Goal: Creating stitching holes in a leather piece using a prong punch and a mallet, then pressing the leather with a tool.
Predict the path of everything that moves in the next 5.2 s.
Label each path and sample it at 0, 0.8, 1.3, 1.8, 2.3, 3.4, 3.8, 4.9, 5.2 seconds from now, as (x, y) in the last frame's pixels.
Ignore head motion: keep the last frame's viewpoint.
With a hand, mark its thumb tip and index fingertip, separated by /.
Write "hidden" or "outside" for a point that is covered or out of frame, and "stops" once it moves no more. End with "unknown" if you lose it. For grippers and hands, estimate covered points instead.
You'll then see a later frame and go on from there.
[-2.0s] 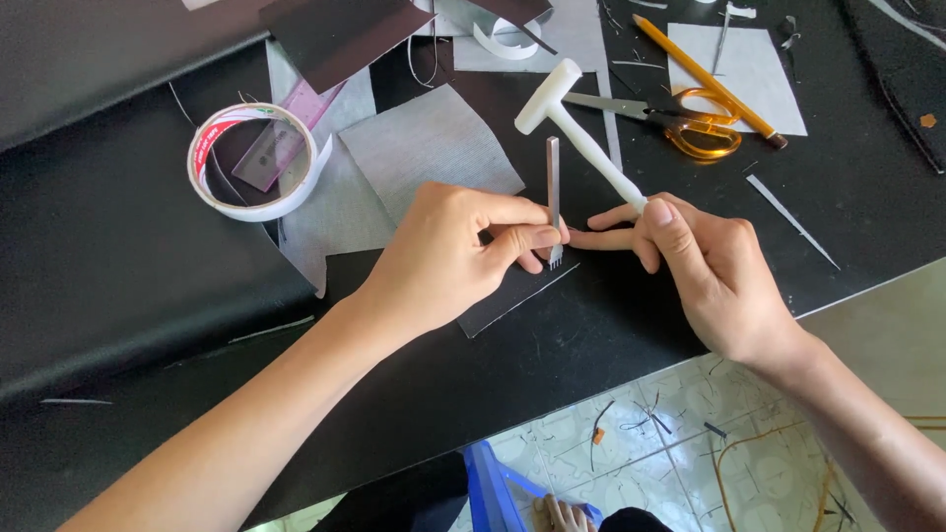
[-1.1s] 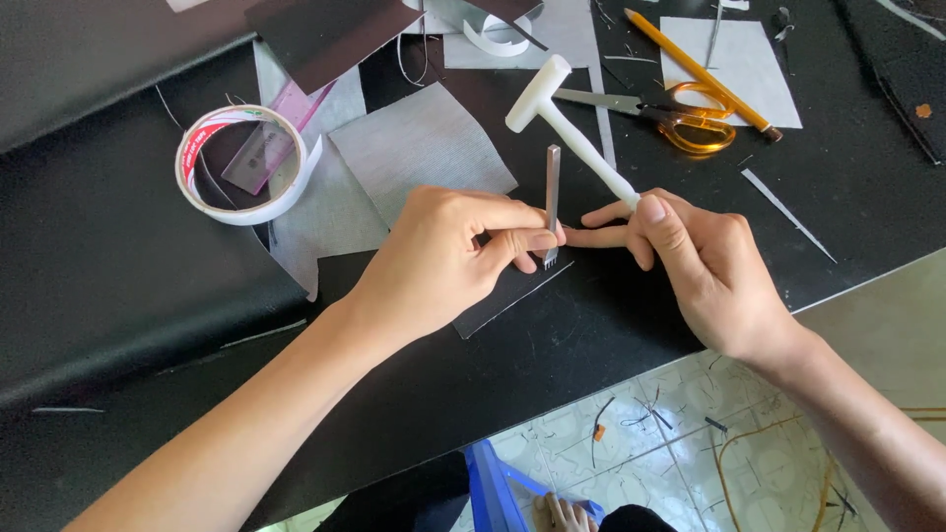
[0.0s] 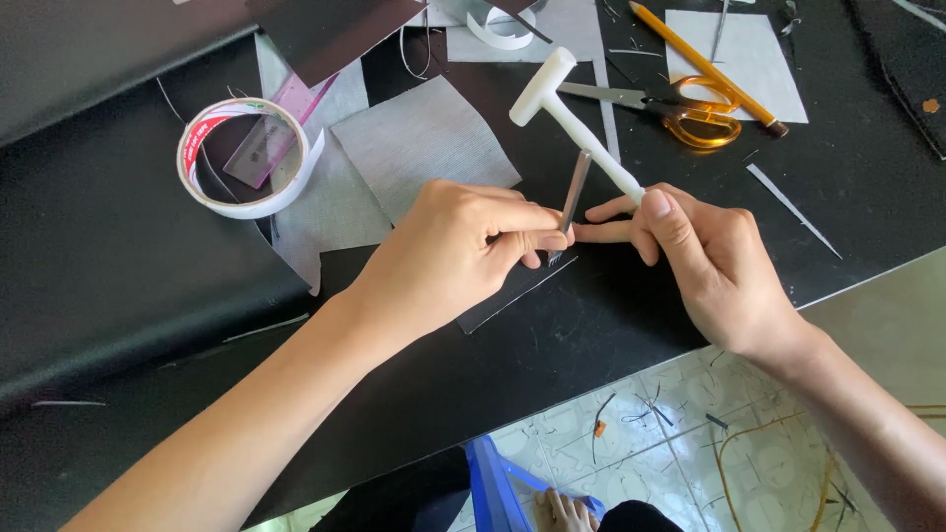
white plastic mallet: (584, 137) (581, 129) (613, 135) (617, 129) (600, 129) (577, 116) stops
metal prong punch: (571, 205) (550, 194) (549, 184) (544, 184) (544, 194) (525, 194) (524, 194) (544, 198) (566, 209)
left hand: (547, 235)/(569, 236) (540, 224)/(563, 226) (524, 215)/(547, 226) (515, 217)/(541, 229) (522, 226)/(545, 225) (528, 221)/(539, 234) (532, 225)/(537, 236) (526, 224)/(530, 252) (525, 231)/(550, 241)
right hand: (652, 196)/(664, 265) (652, 180)/(663, 258) (658, 175)/(678, 267) (665, 175)/(691, 255) (651, 156)/(671, 246) (644, 146)/(660, 232) stops

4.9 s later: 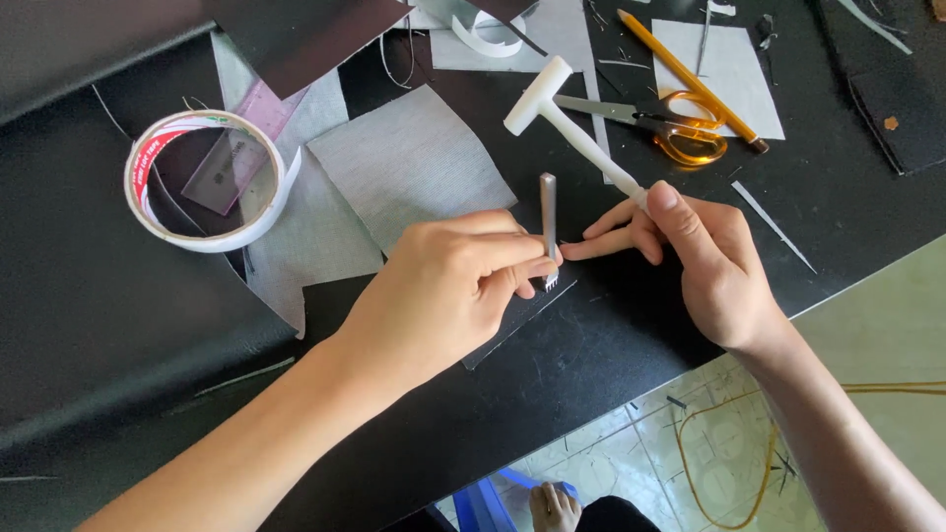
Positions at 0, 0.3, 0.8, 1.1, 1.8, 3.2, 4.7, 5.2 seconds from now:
white plastic mallet: (579, 140) (582, 143) (585, 147) (583, 147) (757, 207) (626, 193) (761, 227) (745, 242)
metal prong punch: (550, 231) (573, 243) (570, 248) (573, 249) (583, 261) (572, 238) (583, 252) (581, 251)
left hand: (531, 259)/(535, 287) (530, 265)/(556, 275) (540, 272)/(559, 271) (541, 271)/(562, 270) (539, 280)/(578, 274) (538, 269)/(568, 269) (546, 281)/(570, 272) (545, 282)/(567, 275)
right hand: (660, 181)/(672, 266) (662, 185)/(668, 269) (666, 192)/(666, 277) (663, 192)/(662, 280) (848, 322)/(810, 376) (683, 269)/(667, 312) (904, 362)/(883, 433) (865, 390)/(893, 447)

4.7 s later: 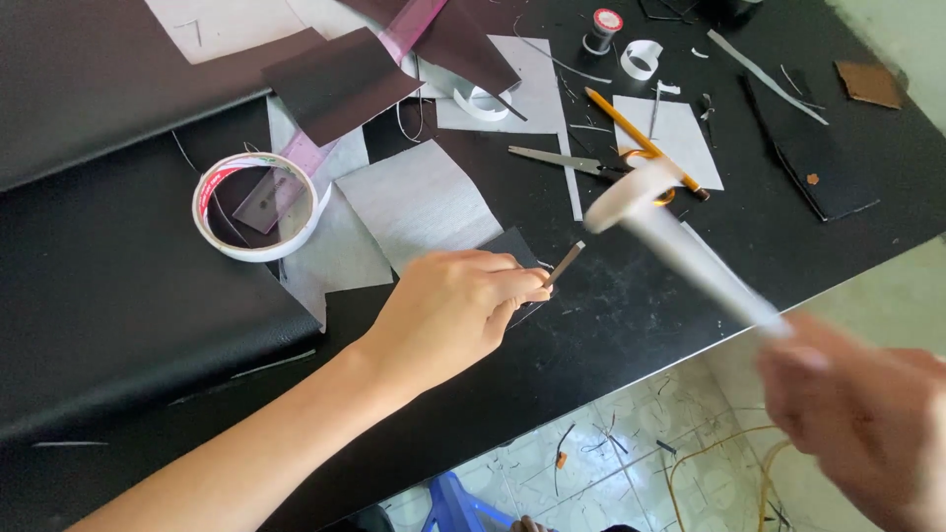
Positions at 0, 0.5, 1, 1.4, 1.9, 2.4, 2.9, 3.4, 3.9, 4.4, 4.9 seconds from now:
white plastic mallet: (692, 254) (688, 270) (754, 244) (736, 261) (841, 236) (887, 94) (694, 289) (752, 266) (697, 177) (578, 244) (580, 237)
metal prong punch: (556, 273) (554, 273) (558, 275) (557, 277) (554, 277) (555, 278) (551, 280) (556, 279) (551, 266) (541, 260) (499, 225)
left hand: (526, 296)/(546, 289) (526, 298)/(544, 292) (528, 294)/(547, 290) (527, 293)/(545, 292) (526, 296)/(544, 290) (527, 298)/(545, 292) (527, 297)/(544, 290) (526, 302)/(546, 292) (525, 295)/(547, 288) (535, 284)/(531, 280) (520, 248)/(509, 252)
right hand: (796, 353)/(795, 418) (783, 387)/(814, 439) (837, 417)/(822, 454) (836, 408)/(846, 467) (866, 475)/(829, 469) (897, 522)/(901, 451) (817, 408)/(834, 474) (810, 438)/(836, 481) (731, 273)/(696, 338) (626, 298)/(574, 285) (631, 295)/(573, 286)

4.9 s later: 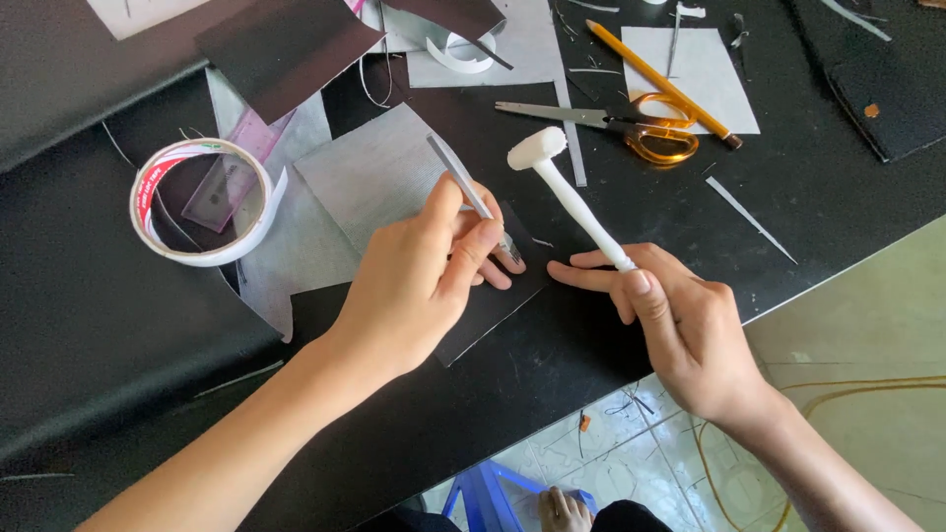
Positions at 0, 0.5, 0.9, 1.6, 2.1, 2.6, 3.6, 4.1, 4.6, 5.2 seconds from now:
white plastic mallet: (575, 204) (717, 136) (700, 140) (667, 147) (665, 148) (664, 148) (664, 155) (663, 161) (642, 163) (707, 230)
metal prong punch: (475, 198) (480, 201) (499, 225) (506, 228) (508, 230) (511, 233) (533, 239) (553, 244) (548, 247) (558, 236)
left hand: (499, 225)/(490, 229) (503, 231)/(501, 224) (518, 252)/(519, 241) (519, 249)/(521, 254) (520, 250)/(522, 255) (519, 249)/(526, 254) (525, 255)/(536, 256) (520, 255)/(535, 280) (515, 263)/(543, 266) (512, 262)/(548, 254)
right hand: (637, 272)/(571, 262) (751, 196)/(713, 258) (737, 196)/(703, 262) (712, 219)/(676, 287) (709, 220)/(673, 286) (708, 220)/(672, 286) (703, 227)/(665, 287) (704, 230)/(663, 284) (696, 226)/(670, 285) (877, 326)/(853, 424)

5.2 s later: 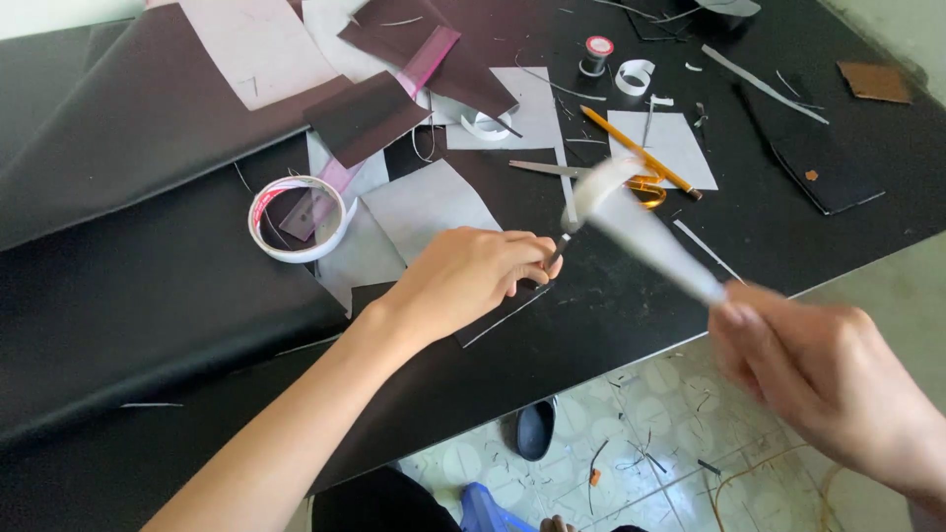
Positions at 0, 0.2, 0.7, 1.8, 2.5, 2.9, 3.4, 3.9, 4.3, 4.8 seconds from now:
white plastic mallet: (652, 241) (771, 183) (821, 185) (760, 190) (855, 152) (679, 225) (861, 151) (778, 179) (674, 228) (641, 173)
right hand: (756, 296)/(763, 381) (814, 306)/(808, 382) (848, 336)/(829, 409) (807, 317)/(799, 404) (843, 289)/(844, 370) (784, 357)/(773, 400) (831, 305)/(802, 348) (816, 315)/(803, 383) (771, 354)/(776, 413) (663, 240)/(645, 289)

